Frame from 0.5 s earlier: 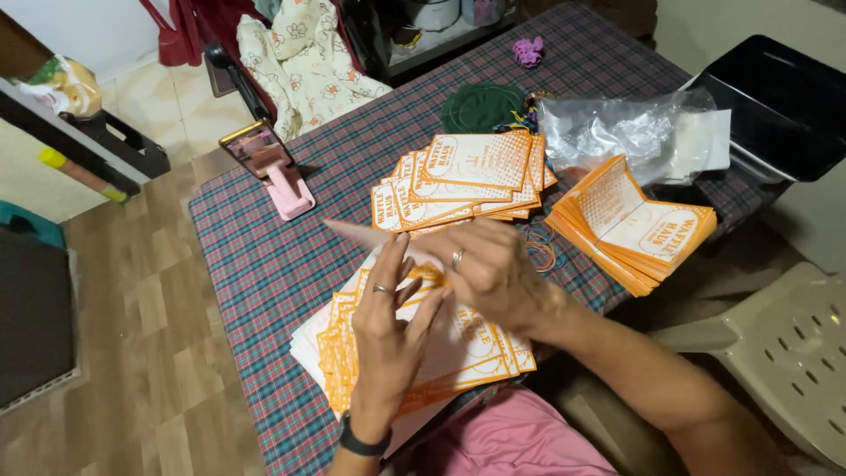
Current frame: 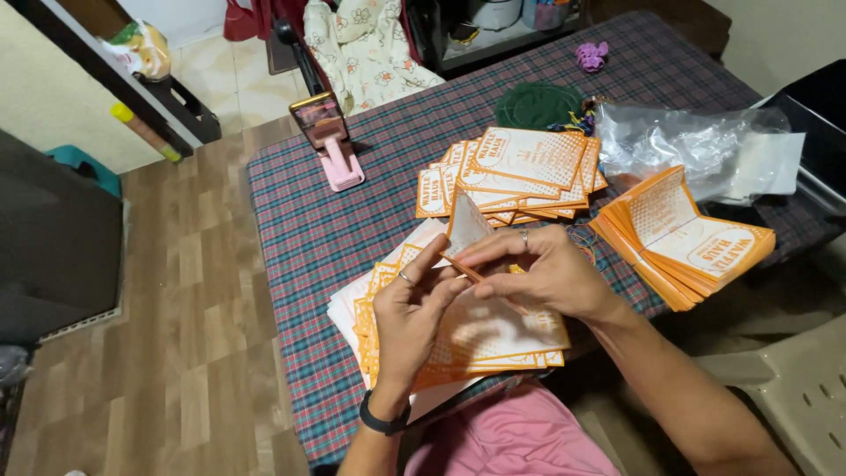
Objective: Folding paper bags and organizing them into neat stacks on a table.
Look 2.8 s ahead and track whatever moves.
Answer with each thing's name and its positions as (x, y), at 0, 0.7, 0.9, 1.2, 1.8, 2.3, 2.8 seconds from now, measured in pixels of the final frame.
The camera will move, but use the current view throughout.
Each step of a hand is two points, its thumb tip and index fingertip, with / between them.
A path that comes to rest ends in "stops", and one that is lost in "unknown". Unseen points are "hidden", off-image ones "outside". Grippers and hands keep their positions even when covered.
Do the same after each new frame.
white and orange paper bag: (465, 238) (460, 303) (474, 290) (471, 305) (267, 359) (447, 355) (497, 329)
left hand: (458, 283)/(434, 242) (415, 292)/(432, 277) (405, 288)/(405, 285) (398, 300)/(401, 305) (207, 374)/(213, 366) (382, 346)/(386, 338) (310, 367)/(316, 363)
right hand: (476, 294)/(467, 265) (483, 272)/(528, 222) (512, 258)/(524, 211) (522, 269)/(530, 254) (531, 300)/(517, 293) (502, 313)/(511, 296) (541, 280)/(535, 264)

